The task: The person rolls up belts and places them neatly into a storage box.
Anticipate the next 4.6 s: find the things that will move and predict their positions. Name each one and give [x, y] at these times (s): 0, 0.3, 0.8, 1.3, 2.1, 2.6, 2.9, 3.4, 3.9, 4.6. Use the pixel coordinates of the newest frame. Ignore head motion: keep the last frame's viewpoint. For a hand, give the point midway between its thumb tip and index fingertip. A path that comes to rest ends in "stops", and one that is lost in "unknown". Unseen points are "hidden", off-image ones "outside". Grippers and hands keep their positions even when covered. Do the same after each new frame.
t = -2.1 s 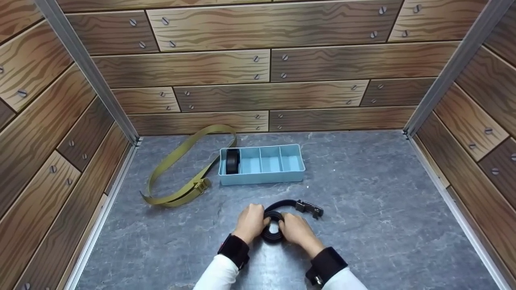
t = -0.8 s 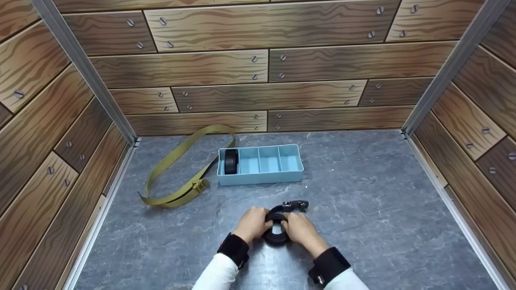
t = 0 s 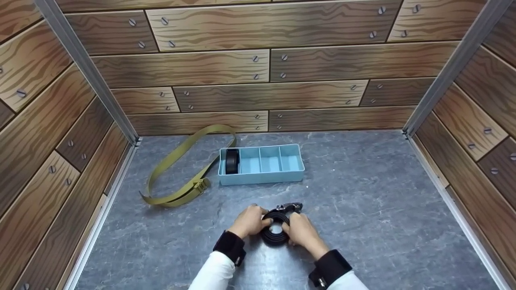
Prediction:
black belt with metal buckle: [277, 222] [278, 220] [283, 206] [279, 204] [254, 195] [248, 176] [251, 164] [255, 155] [255, 156] [254, 159]
left hand: [279, 218] [281, 213] [286, 204] [281, 203] [257, 192] [253, 175] [257, 163] [262, 157] [262, 161] [262, 167]
right hand: [292, 227] [292, 219] [296, 204] [292, 202] [297, 183] [297, 189] [298, 192] [299, 194] [299, 194] [299, 198]

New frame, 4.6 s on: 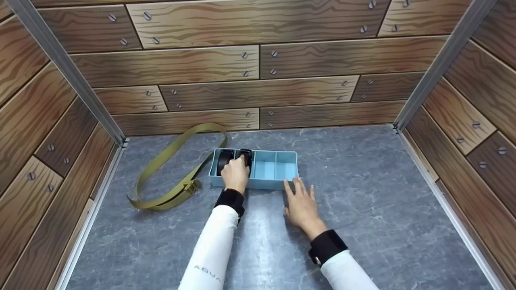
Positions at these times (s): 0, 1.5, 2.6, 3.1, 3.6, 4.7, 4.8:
olive green canvas belt: [168, 155] [166, 156] [181, 167] [176, 187] [182, 209] [200, 234] [246, 225]
left hand: [254, 166] [200, 199] [263, 222] [238, 214] [262, 220] [251, 225] [258, 225]
right hand: [292, 197] [295, 183] [269, 222] [302, 204] [279, 221] [296, 213] [282, 220]

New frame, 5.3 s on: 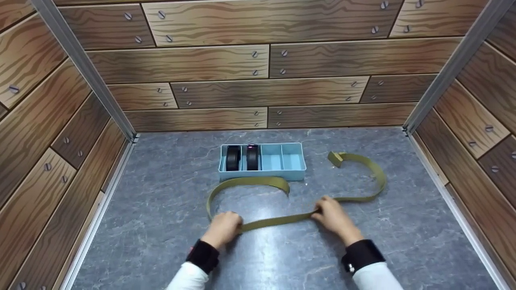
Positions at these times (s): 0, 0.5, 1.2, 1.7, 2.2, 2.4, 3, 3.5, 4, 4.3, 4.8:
olive green canvas belt: [282, 220] [303, 211] [327, 204] [335, 193] [339, 195] [339, 195] [346, 187] [350, 185] [353, 184] [358, 184] [359, 187]
left hand: [247, 230] [248, 234] [227, 202] [217, 203] [204, 206] [211, 204] [243, 213] [251, 221] [257, 229] [264, 226] [262, 226]
right hand: [318, 215] [306, 218] [289, 236] [303, 225] [315, 209] [297, 212] [276, 229] [278, 221] [279, 218] [267, 229] [264, 228]

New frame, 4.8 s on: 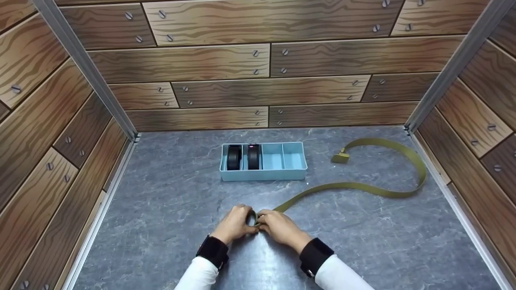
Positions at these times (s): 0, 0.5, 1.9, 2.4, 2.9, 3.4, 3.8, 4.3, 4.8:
olive green canvas belt: [360, 186] [362, 188] [362, 192] [364, 196] [364, 194] stops
left hand: [263, 225] [264, 223] [252, 217] [255, 218] [258, 216] stops

